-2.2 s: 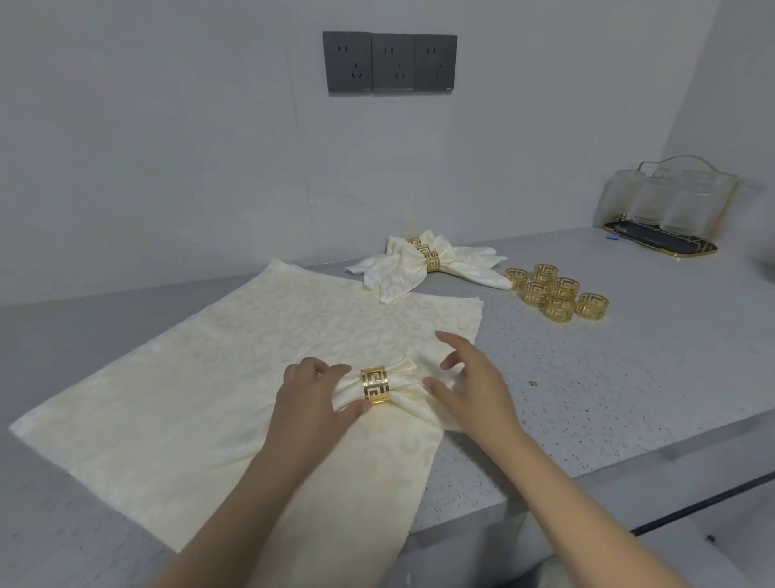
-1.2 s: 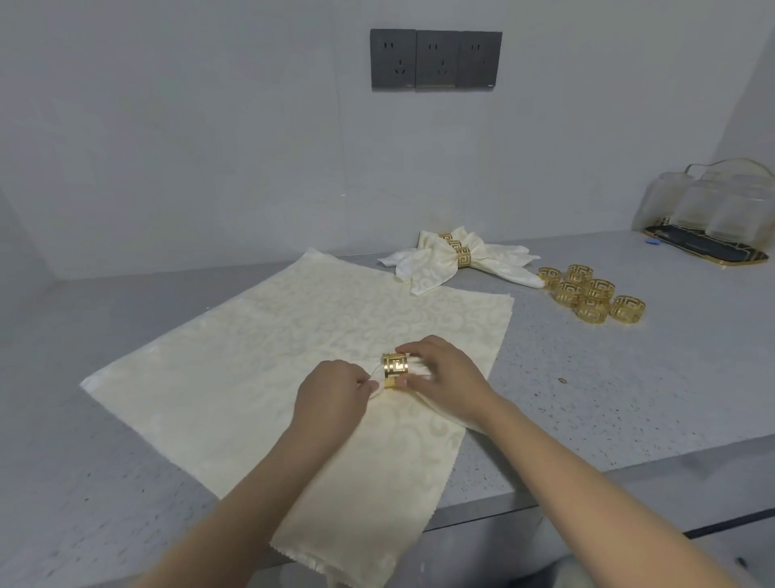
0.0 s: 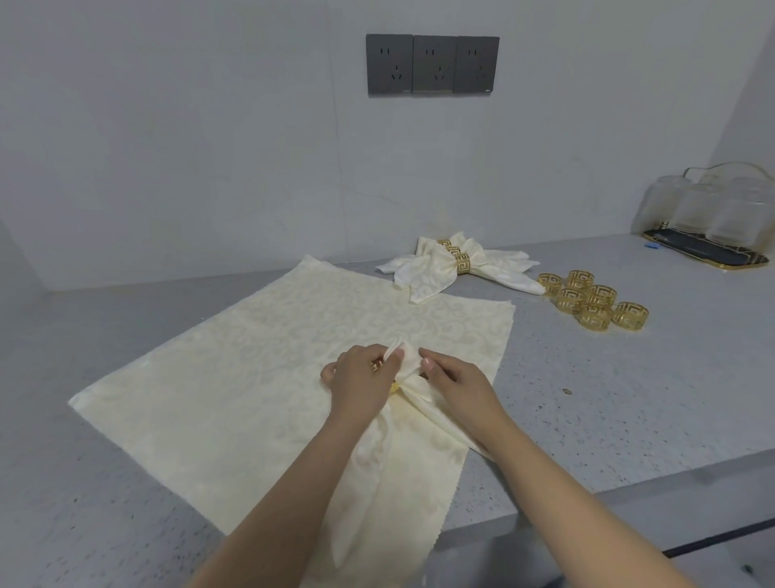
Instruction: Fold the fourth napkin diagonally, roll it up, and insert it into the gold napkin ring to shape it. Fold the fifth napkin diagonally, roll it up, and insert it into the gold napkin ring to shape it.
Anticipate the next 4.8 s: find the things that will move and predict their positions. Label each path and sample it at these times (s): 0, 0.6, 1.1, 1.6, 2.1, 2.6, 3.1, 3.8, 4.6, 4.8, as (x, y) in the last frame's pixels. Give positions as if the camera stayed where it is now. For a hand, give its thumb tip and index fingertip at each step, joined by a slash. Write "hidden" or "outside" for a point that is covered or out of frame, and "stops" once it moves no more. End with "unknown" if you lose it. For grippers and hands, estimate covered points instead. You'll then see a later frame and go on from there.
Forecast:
cream cloth napkin: (397, 394) (385, 391) (362, 397) (371, 366) (437, 319) (461, 268) (457, 284) stops
gold napkin ring: (390, 378) (365, 371) (375, 384) (387, 346) (455, 301) (476, 252) (467, 272) stops
cream cloth napkin: (291, 382) (291, 382) (291, 382) (291, 382) (291, 382) (291, 382) (291, 382) (291, 382) (325, 447) (324, 451)
left hand: (394, 344)/(390, 374) (370, 332)/(363, 369) (322, 360)/(313, 387) (346, 317)/(348, 339) (423, 281)/(424, 301) (465, 249)/(449, 248) (451, 271)/(429, 250) (433, 310)/(422, 289) (337, 487)/(331, 452) (336, 479)/(325, 473)
right hand: (422, 360)/(415, 348) (411, 381)/(401, 379) (404, 356)/(404, 367) (408, 332)/(421, 339) (480, 284)/(494, 309) (499, 242)/(493, 246) (487, 264)/(495, 253) (466, 300)/(462, 285) (394, 478)/(386, 439) (392, 460)/(397, 447)

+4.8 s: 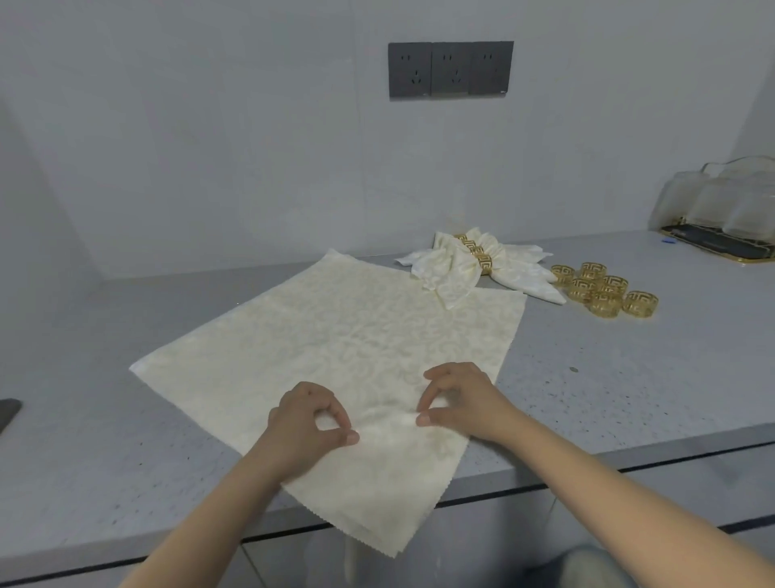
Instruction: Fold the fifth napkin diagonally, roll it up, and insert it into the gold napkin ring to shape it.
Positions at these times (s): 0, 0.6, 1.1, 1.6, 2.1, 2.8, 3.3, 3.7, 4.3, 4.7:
cream cloth napkin: (357, 376) (360, 375) (345, 406) (316, 409) (318, 393) (317, 379) (321, 377) (326, 364) (331, 361) (333, 360)
left hand: (361, 434)/(350, 429) (332, 356)/(325, 368) (322, 352)/(309, 360) (321, 384)/(323, 387) (305, 342)/(302, 324) (287, 315)/(282, 318) (300, 309)/(289, 305) (309, 296)/(302, 299) (308, 299)/(309, 295) (315, 302)/(312, 308)
right hand: (410, 420)/(415, 409) (411, 344)/(420, 356) (386, 334)/(397, 344) (345, 394)/(336, 377) (323, 326)/(334, 334) (342, 306)/(337, 305) (343, 299)/(345, 298) (337, 290)/(342, 296) (341, 294)/(335, 293) (335, 298)/(337, 303)

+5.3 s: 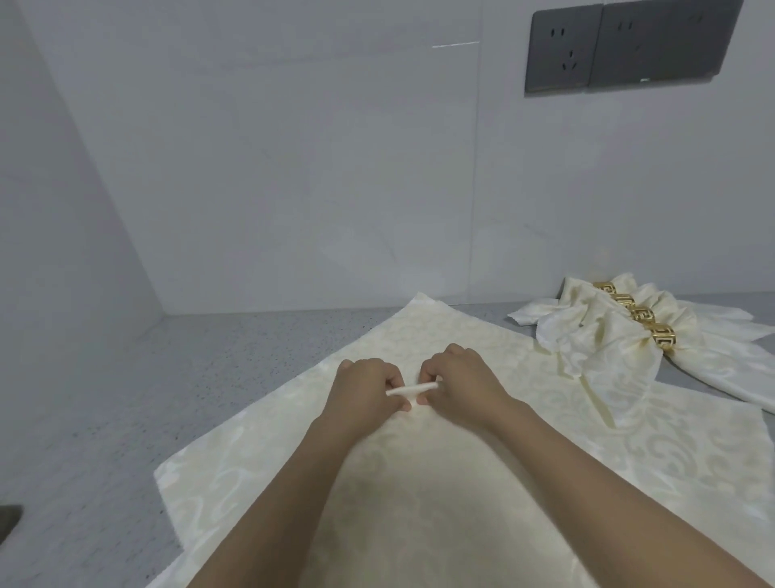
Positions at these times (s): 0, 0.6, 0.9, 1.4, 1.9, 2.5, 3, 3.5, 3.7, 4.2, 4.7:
cream cloth napkin: (424, 503) (431, 529) (434, 530) (428, 530) (432, 535) (444, 553) (439, 551) (435, 547) (435, 517) (445, 528) (446, 526)
left hand: (413, 401)/(401, 396) (413, 434)/(412, 431) (413, 422)/(405, 437) (411, 423)/(394, 394) (403, 449)/(394, 447) (399, 456)/(364, 496) (411, 471)/(397, 484) (407, 473)/(385, 458) (399, 445)/(390, 445) (408, 491)/(392, 484) (410, 482)/(388, 460)
right hand: (415, 392)/(420, 390) (441, 425)/(440, 425) (442, 415)/(458, 432) (435, 415)/(433, 375) (448, 444)/(471, 441) (469, 451)/(486, 481) (458, 459)/(481, 462) (457, 452)/(462, 429) (467, 440)/(478, 436) (477, 487)/(498, 479) (471, 472)/(477, 449)

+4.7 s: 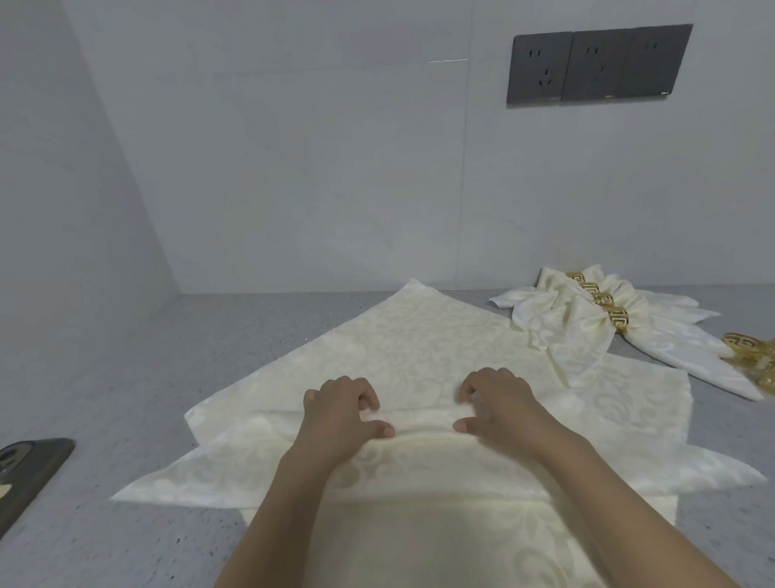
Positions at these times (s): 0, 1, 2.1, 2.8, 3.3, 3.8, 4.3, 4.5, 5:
cream cloth napkin: (426, 457) (430, 443) (424, 432) (363, 431) (355, 434) (370, 434) (387, 447) (395, 449) (411, 447)
left hand: (399, 423)/(381, 406) (407, 422)/(389, 431) (404, 431)/(416, 402) (344, 421)/(334, 410) (347, 424)/(312, 414) (352, 402)/(346, 422) (363, 432)/(377, 443) (361, 434)/(381, 434) (397, 450)/(401, 413)
right hand: (448, 417)/(453, 400) (453, 417)/(476, 427) (447, 432)/(429, 405) (365, 426)/(368, 411) (359, 428)/(360, 417) (383, 425)/(374, 432) (398, 453)/(427, 449) (413, 447)/(441, 450) (422, 453)/(419, 435)

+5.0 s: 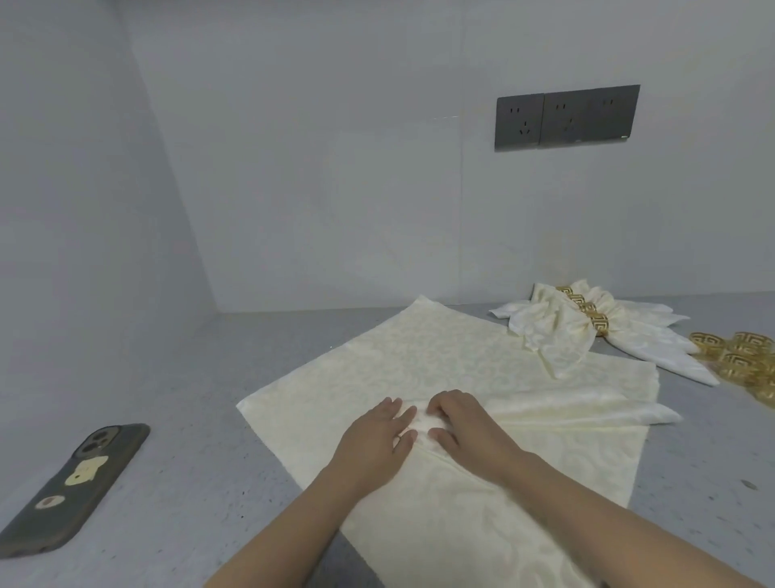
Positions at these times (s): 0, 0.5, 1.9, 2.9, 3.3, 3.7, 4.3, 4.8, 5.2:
cream cloth napkin: (424, 424) (450, 427) (426, 433) (424, 431) (431, 422) (427, 416) (434, 408) (447, 397) (559, 377)
left hand: (412, 425)/(414, 399) (417, 421)/(409, 407) (407, 424)/(416, 401) (414, 413)/(431, 404) (419, 419)/(437, 398) (414, 403)/(436, 391) (426, 401)/(436, 385) (440, 390)/(450, 376) (536, 376)/(540, 362)
right hand: (432, 429)/(430, 415) (471, 405)/(493, 394) (447, 398)/(435, 394) (428, 438)/(421, 417) (437, 415)/(431, 409) (437, 419)/(435, 409) (436, 413)/(434, 401) (452, 390)/(447, 389) (593, 363)/(578, 360)

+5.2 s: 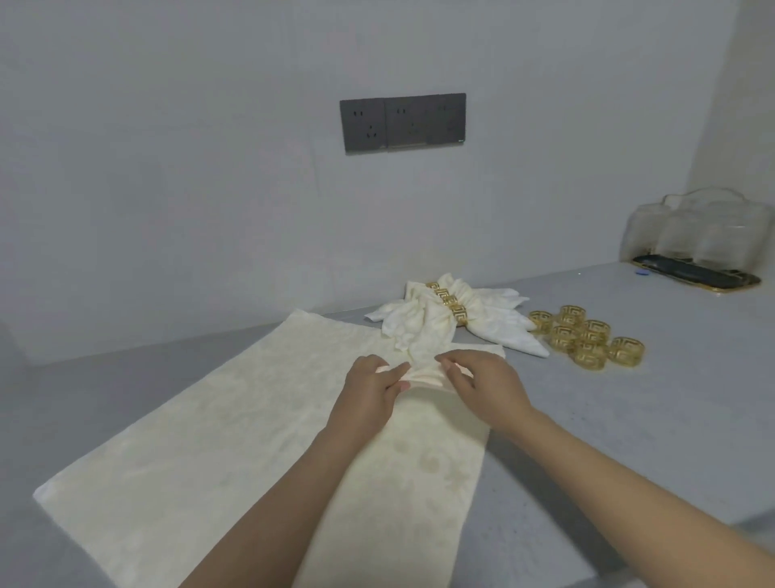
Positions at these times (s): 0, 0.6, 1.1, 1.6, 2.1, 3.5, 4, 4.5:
cream cloth napkin: (420, 376) (479, 348) (466, 351) (414, 363) (390, 397) (371, 425) (383, 436) (388, 464)
gold napkin ring: (589, 355) (592, 347) (578, 348) (520, 385) (478, 415) (451, 445) (416, 447) (418, 463)
left hand: (400, 379)/(404, 363) (462, 351)/(460, 340) (445, 359)/(446, 343) (387, 383)/(389, 361) (363, 394)/(364, 378) (340, 423)/(351, 399) (357, 440)/(371, 416) (359, 467)/(380, 447)
right hand: (445, 358)/(436, 356) (579, 350)/(590, 328) (562, 355)/(577, 331) (506, 391)/(522, 372) (460, 431)/(451, 391) (434, 479)/(418, 435) (403, 466)/(404, 412) (407, 490)/(397, 445)

